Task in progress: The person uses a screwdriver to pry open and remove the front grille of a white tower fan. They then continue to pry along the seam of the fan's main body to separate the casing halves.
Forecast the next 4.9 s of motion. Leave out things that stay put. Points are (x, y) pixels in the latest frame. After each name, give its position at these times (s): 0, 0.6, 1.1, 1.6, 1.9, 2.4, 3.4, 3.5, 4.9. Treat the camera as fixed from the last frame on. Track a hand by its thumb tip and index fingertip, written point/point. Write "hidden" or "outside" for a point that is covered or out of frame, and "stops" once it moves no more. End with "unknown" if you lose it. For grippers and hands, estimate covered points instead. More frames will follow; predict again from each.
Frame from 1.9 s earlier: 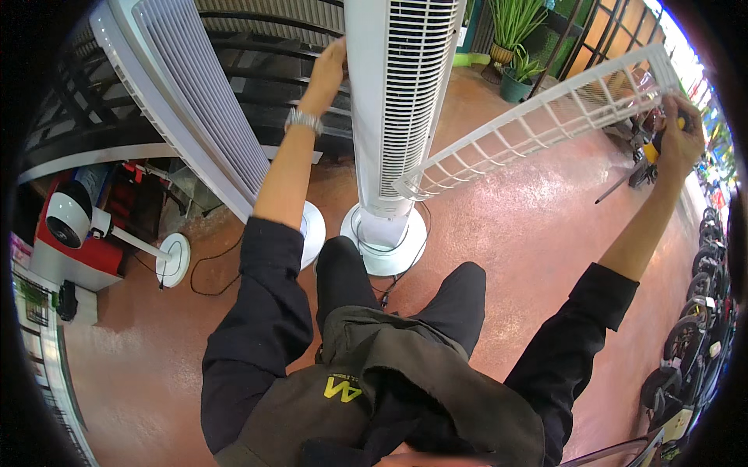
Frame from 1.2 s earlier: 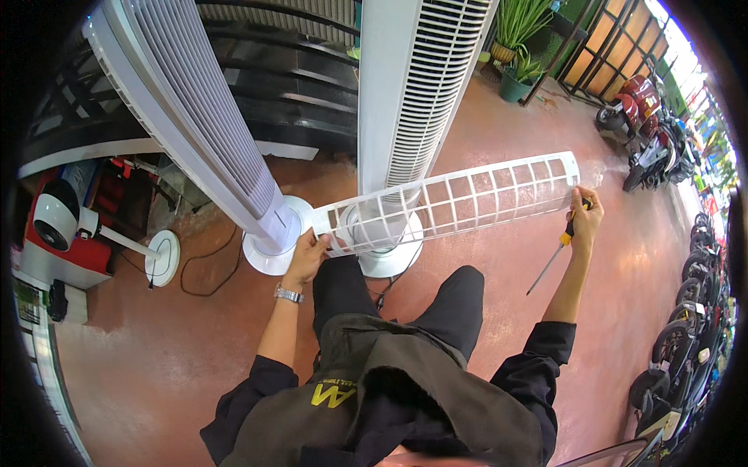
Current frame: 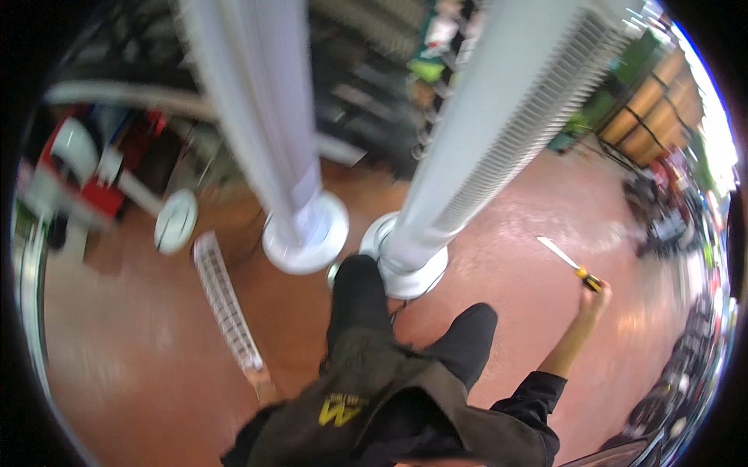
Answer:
white plastic lattice grille: (226, 304) (277, 276) stops
yellow and black screwdriver: (580, 272) (515, 267) (589, 225) (599, 204) (605, 196) (613, 171) (611, 183) (612, 181) (598, 188)
left hand: (242, 352)/(247, 343) (286, 260)/(278, 252) (555, 83)/(517, 1) (533, 77)/(506, 18) (532, 79)/(505, 19) (532, 86)/(499, 16) (525, 102)/(483, 20) (526, 102)/(484, 18) (525, 80)/(496, 16)
right hand: (601, 281)/(600, 281) (526, 292)/(510, 282) (586, 256)/(589, 236) (600, 224)/(606, 207) (597, 202)/(605, 189) (614, 181)/(621, 177) (599, 200)/(618, 195) (600, 199)/(617, 195) (599, 181)/(606, 185)

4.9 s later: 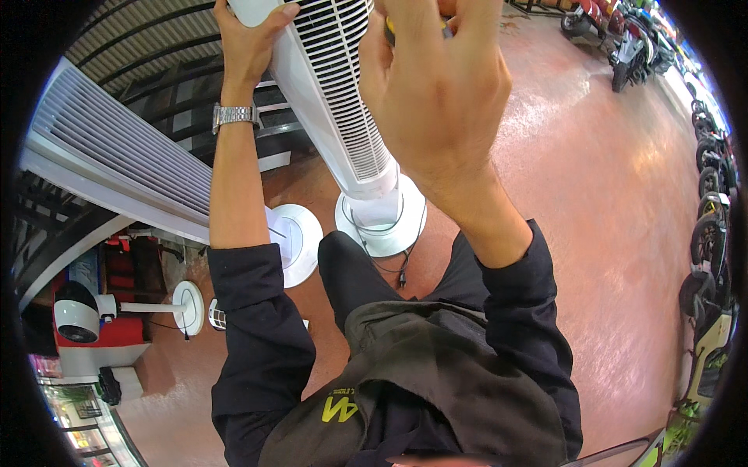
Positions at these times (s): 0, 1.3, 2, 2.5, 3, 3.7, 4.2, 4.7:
yellow and black screwdriver: (392, 23) (400, 9) (396, 1) outside outside outside outside outside
right hand: (392, 15)/(390, 10) (382, 2)/(398, 7) outside (407, 3)/outside (413, 22)/(422, 5) (413, 23)/(415, 6) (419, 46)/(415, 14) (420, 29)/outside

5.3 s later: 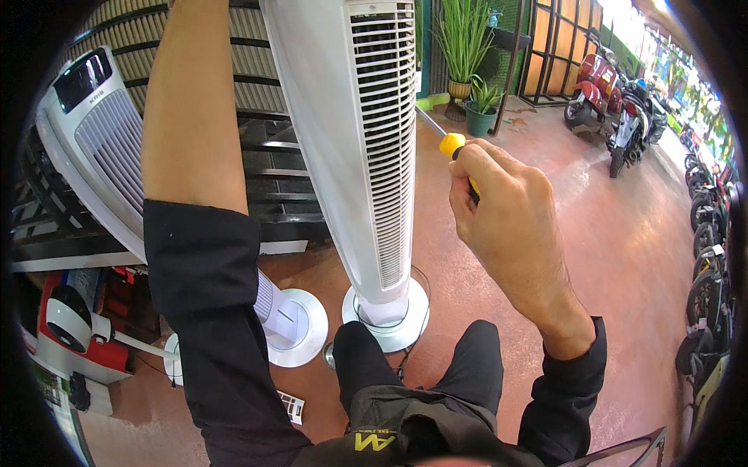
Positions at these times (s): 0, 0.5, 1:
right hand: (456, 181)/(463, 167) (472, 148)/(482, 146) (456, 180)/(456, 163)

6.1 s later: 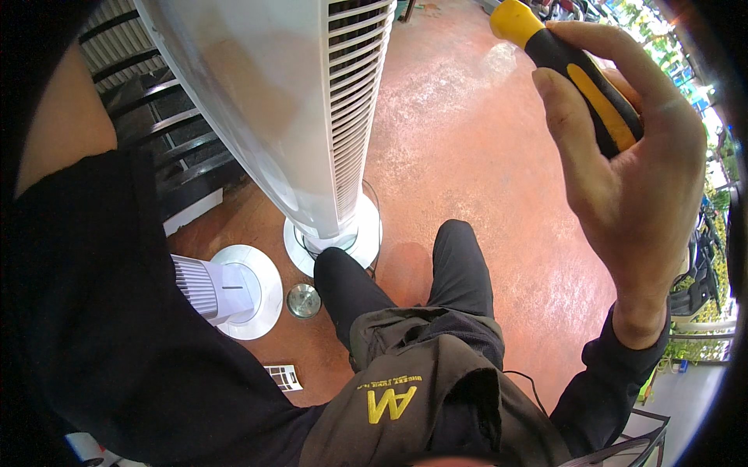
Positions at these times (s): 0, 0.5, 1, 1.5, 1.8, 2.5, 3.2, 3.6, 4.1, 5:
yellow and black screwdriver: (547, 53) (525, 31) (494, 8) (510, 23) (503, 24) (511, 17) (520, 22) (524, 23) (489, 48) (511, 72)
right hand: (552, 91)/(556, 33) (559, 96)/(521, 48) (492, 79)/(502, 56) (468, 90)/(546, 58) (441, 91)/(526, 46) (467, 96)/(534, 55) (477, 113)/(546, 82) (477, 112)/(554, 81) (494, 115)/(554, 90) (524, 143)/(575, 122)

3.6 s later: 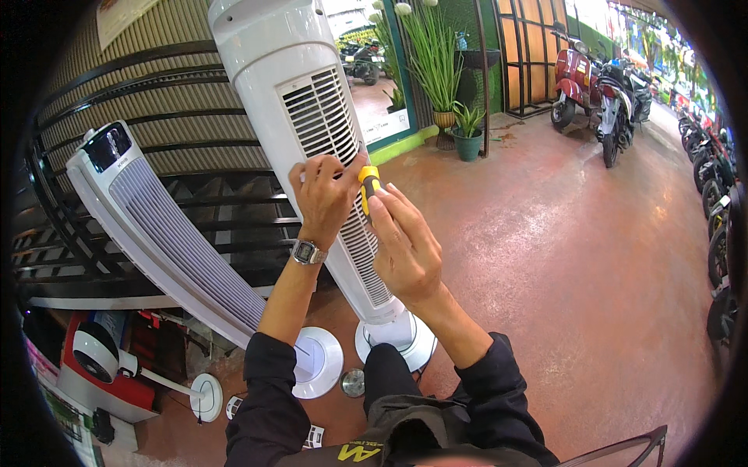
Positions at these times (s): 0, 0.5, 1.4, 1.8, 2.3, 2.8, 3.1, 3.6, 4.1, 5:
yellow and black screwdriver: (369, 179) (379, 192) (387, 200) (380, 188) (376, 180) (378, 177) (402, 169) (394, 176) (353, 175) (344, 168)
left hand: (356, 174)/(360, 155) (376, 185)/(381, 162) (394, 199)/(395, 170) (391, 179)/(399, 152) (382, 171)/(388, 148) (383, 165)/(392, 147) (402, 158)/(399, 141) (396, 160)/(396, 141) (391, 164)/(392, 146) (406, 165)/(404, 142)
right hand: (373, 223)/(367, 200) (375, 222)/(371, 204) (387, 231)/(377, 213) (390, 220)/(375, 203) (379, 217)/(367, 200) (385, 216)/(370, 201) (414, 201)/(397, 180) (404, 205)/(392, 190) (338, 230)/(335, 216) (332, 176)/(339, 156)

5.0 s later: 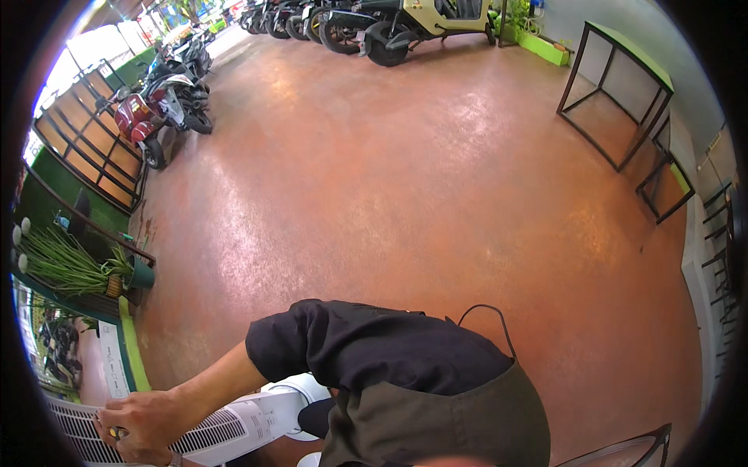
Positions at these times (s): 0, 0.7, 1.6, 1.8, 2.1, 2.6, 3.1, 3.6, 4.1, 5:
yellow and black screwdriver: (115, 432) (112, 423) (125, 432) (117, 419) (126, 428) (126, 419) (125, 414) (132, 419) (133, 419) (118, 418)
left hand: (107, 384)/(91, 378) (111, 394)/(94, 388) (117, 413)/(99, 407) (120, 417)/(102, 408) (126, 428)/(111, 422) (121, 413)/(101, 405) (125, 411)/(113, 411) (132, 418)/(114, 409) (130, 417)/(116, 410) (119, 413)/(108, 413)
right hand: (124, 441)/(109, 429) (125, 438)/(110, 425) (149, 445)/(130, 438) (156, 445)/(136, 438) (154, 452)/(131, 446) (158, 443)/(134, 443) (160, 421)/(146, 430) (176, 429)/(167, 441) (178, 429)/(167, 439) (144, 432)/(124, 435)

